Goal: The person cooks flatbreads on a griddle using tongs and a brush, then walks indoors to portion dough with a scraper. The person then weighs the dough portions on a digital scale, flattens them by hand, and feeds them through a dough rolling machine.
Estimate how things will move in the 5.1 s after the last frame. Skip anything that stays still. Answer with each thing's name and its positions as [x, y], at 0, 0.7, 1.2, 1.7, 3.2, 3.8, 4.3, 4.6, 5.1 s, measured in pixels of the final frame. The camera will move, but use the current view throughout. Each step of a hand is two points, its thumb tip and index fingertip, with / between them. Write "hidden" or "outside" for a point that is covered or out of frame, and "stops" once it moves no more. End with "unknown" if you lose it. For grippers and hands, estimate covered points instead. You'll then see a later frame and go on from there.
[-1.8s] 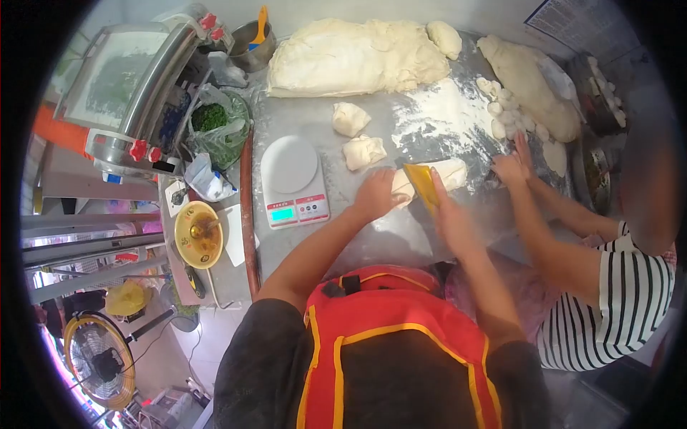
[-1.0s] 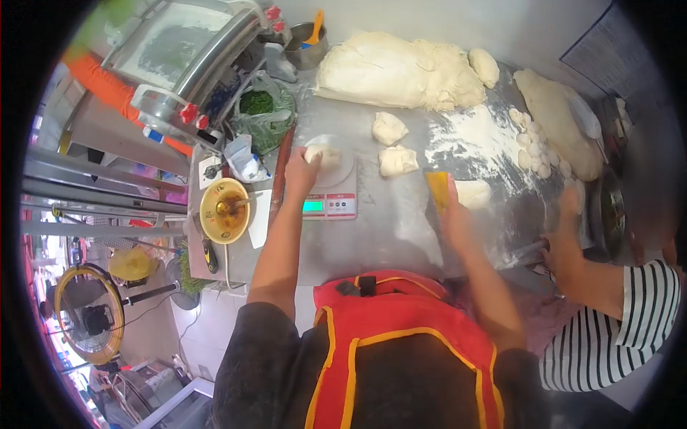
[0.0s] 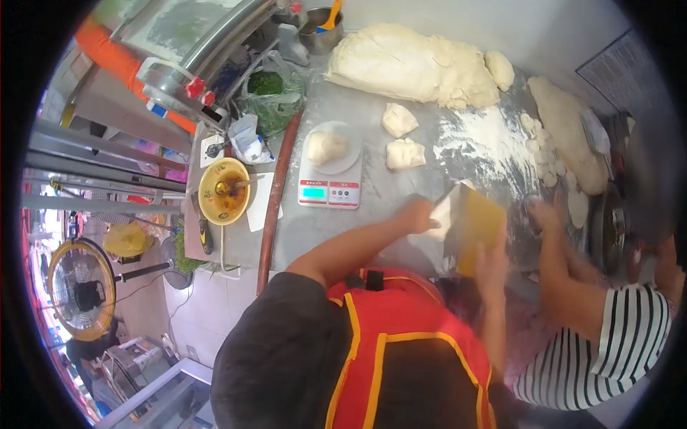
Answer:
yellow dough scraper: [477, 230] [422, 220] [421, 212] [420, 210] [447, 217] [429, 232] [424, 215] [423, 217] [434, 221]
oblong dough piece: [442, 214] [449, 204] [455, 202] stops
left hand: [437, 225]/[428, 213] [412, 222]/[405, 215] [323, 117]/[327, 111] [349, 138]/[336, 133] [363, 175]/[360, 164] [414, 215]/[411, 211] [330, 117]/[330, 114] [337, 143]/[336, 130] [318, 128]/[314, 116]
right hand: [483, 244]/[507, 214] [428, 246]/[439, 211] [428, 242]/[437, 203] [428, 238]/[437, 202] [455, 225]/[474, 187] [430, 239]/[452, 206] [426, 228]/[445, 196] [426, 230]/[446, 197] [439, 226]/[463, 189]

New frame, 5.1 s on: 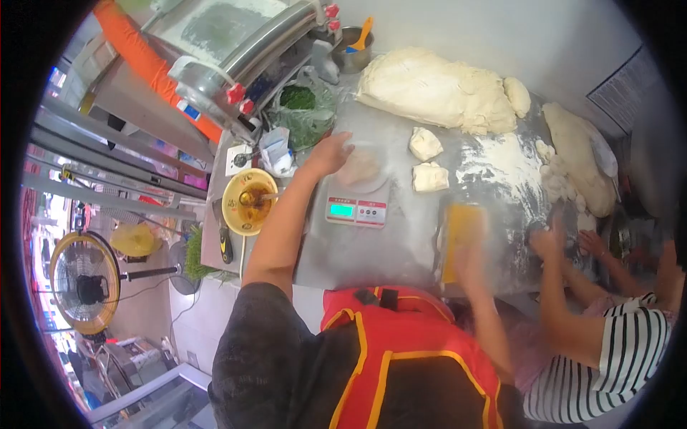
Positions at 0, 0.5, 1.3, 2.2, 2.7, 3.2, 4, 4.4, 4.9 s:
yellow dough scraper: [460, 242] [483, 236] [500, 224] [469, 218] [468, 221] [488, 235] [479, 244] [473, 220] [474, 221]
cut dough portion: [359, 167] [359, 164] [370, 124] [361, 124] stops
cut dough portion: hidden hidden hidden [450, 235] [359, 163] stops
left hand: [352, 147]/[347, 135] [362, 173]/[364, 141] [368, 130]/[374, 120] [452, 241]/[447, 223] [354, 166]/[341, 159] [440, 241]/[441, 229] [451, 224]/[453, 211] [456, 221]/[457, 215] [347, 139]/[351, 132]
right hand: [464, 246]/[488, 213] [492, 248]/[517, 216] [504, 235]/[529, 204] [481, 245]/[481, 209] [481, 245]/[482, 210] [496, 248]/[510, 213] [485, 252]/[504, 218] [469, 242]/[488, 209] [473, 236]/[491, 201]

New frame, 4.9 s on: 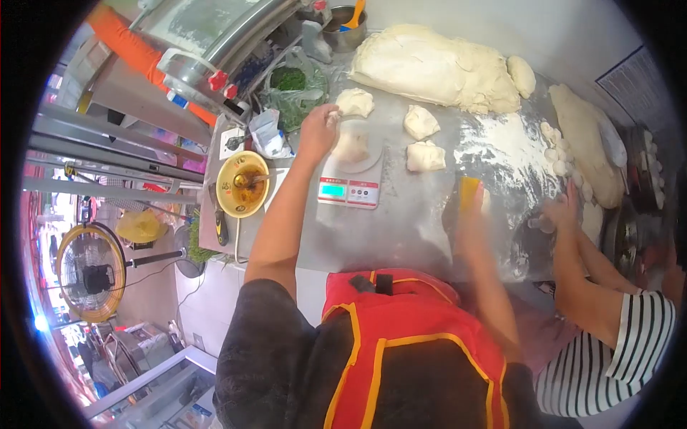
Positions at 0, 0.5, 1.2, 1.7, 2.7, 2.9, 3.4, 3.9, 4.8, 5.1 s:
yellow dough scraper: [468, 204] [469, 205] [469, 209] [468, 210] [470, 210] [470, 211] [506, 240] [486, 265] [506, 254] [509, 258]
cut dough portion: [350, 145] [355, 143] [419, 223] [418, 222] [354, 144] [370, 163] [409, 214] stops
oblong dough piece: [484, 201] [484, 201] [484, 201] [484, 201] [484, 201] [484, 201] [484, 201] [469, 210] [474, 213] [477, 210]
left hand: [333, 118]/[338, 111] [368, 142]/[358, 126] [426, 219]/[422, 208] [423, 224]/[419, 207] [356, 142]/[341, 130] [371, 149]/[361, 140] [445, 219]/[442, 197] [458, 215]/[458, 190] [455, 226]/[472, 200] [470, 219]/[475, 199]
right hand: [467, 220]/[487, 183] [469, 222]/[485, 186] [469, 220]/[487, 186] [470, 220]/[487, 186] [471, 219]/[489, 185] [471, 220]/[488, 188] [508, 244]/[530, 211] [497, 264]/[516, 232] [510, 262]/[539, 239] [510, 268]/[540, 244]

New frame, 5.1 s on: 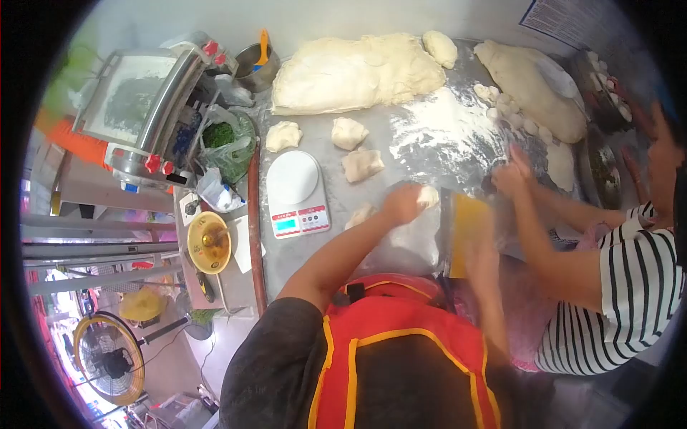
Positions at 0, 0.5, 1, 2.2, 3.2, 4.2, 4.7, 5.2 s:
yellow dough scraper: [468, 235] [449, 226] [429, 220] [278, 191] [405, 205] [447, 207] [414, 159] [341, 65]
oblong dough piece: [427, 197] [294, 169] [280, 178] stops
small dough scrap: hidden hidden hidden [273, 198] hidden hidden hidden [314, 317]
left hand: [423, 208]/[423, 187] [295, 180]/[289, 161] [261, 186]/[253, 175] [281, 202]/[270, 198] [340, 247]/[343, 244] [360, 180]/[353, 163] [341, 224]/[339, 217] [319, 316]/[313, 307]
right hand: [473, 244]/[496, 210] [456, 236]/[473, 198] [436, 229]/[447, 190] [301, 204]/[263, 182] [414, 209]/[408, 170] [458, 212]/[469, 174] [427, 164]/[435, 145] [326, 141]/[325, 137]

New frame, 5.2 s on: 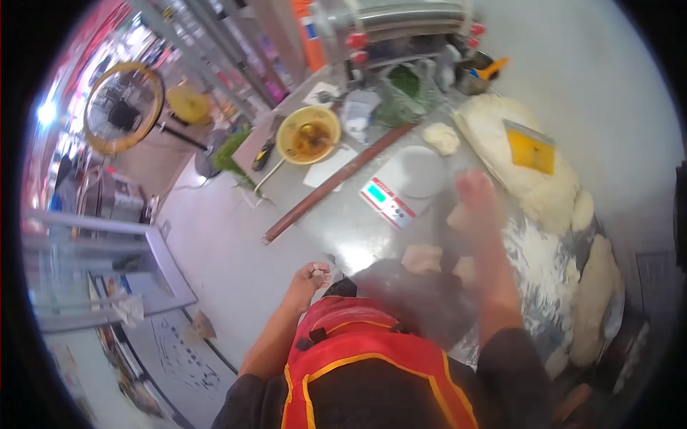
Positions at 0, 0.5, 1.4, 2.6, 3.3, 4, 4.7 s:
small dough scrap: [319, 275] [216, 354] [154, 398] [189, 344] [284, 343] [515, 254] hidden
left hand: [324, 278]/[326, 268] [264, 295]/[271, 293] [153, 398]/[152, 397] [184, 340]/[189, 341] [285, 344]/[293, 344] [390, 257]/[395, 245] [372, 195]/[367, 180]
right hand: [470, 182]/[472, 179] [395, 235]/[397, 227] [159, 315]/[158, 305] [236, 367]/[241, 363] [283, 351]/[287, 342] [517, 254]/[520, 251] [499, 182]/[503, 170]

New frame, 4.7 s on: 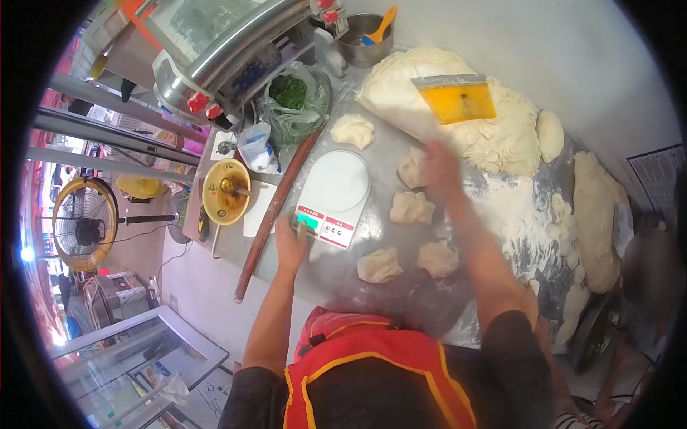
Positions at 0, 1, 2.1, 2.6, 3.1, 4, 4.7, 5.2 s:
cut dough portion: [352, 131] [308, 279] [211, 427] outside outside outside hidden hidden
left hand: [302, 227]/[291, 214] [284, 273]/[312, 267] outside/[204, 425] outside outside outside outside outside
right hand: [429, 156]/[428, 140] [307, 301]/[307, 274] [320, 348]/[316, 335] [260, 379]/[254, 368] [240, 387]/[234, 377] [242, 389]/[236, 379] [251, 393]/[244, 384] [250, 396]/[245, 388]

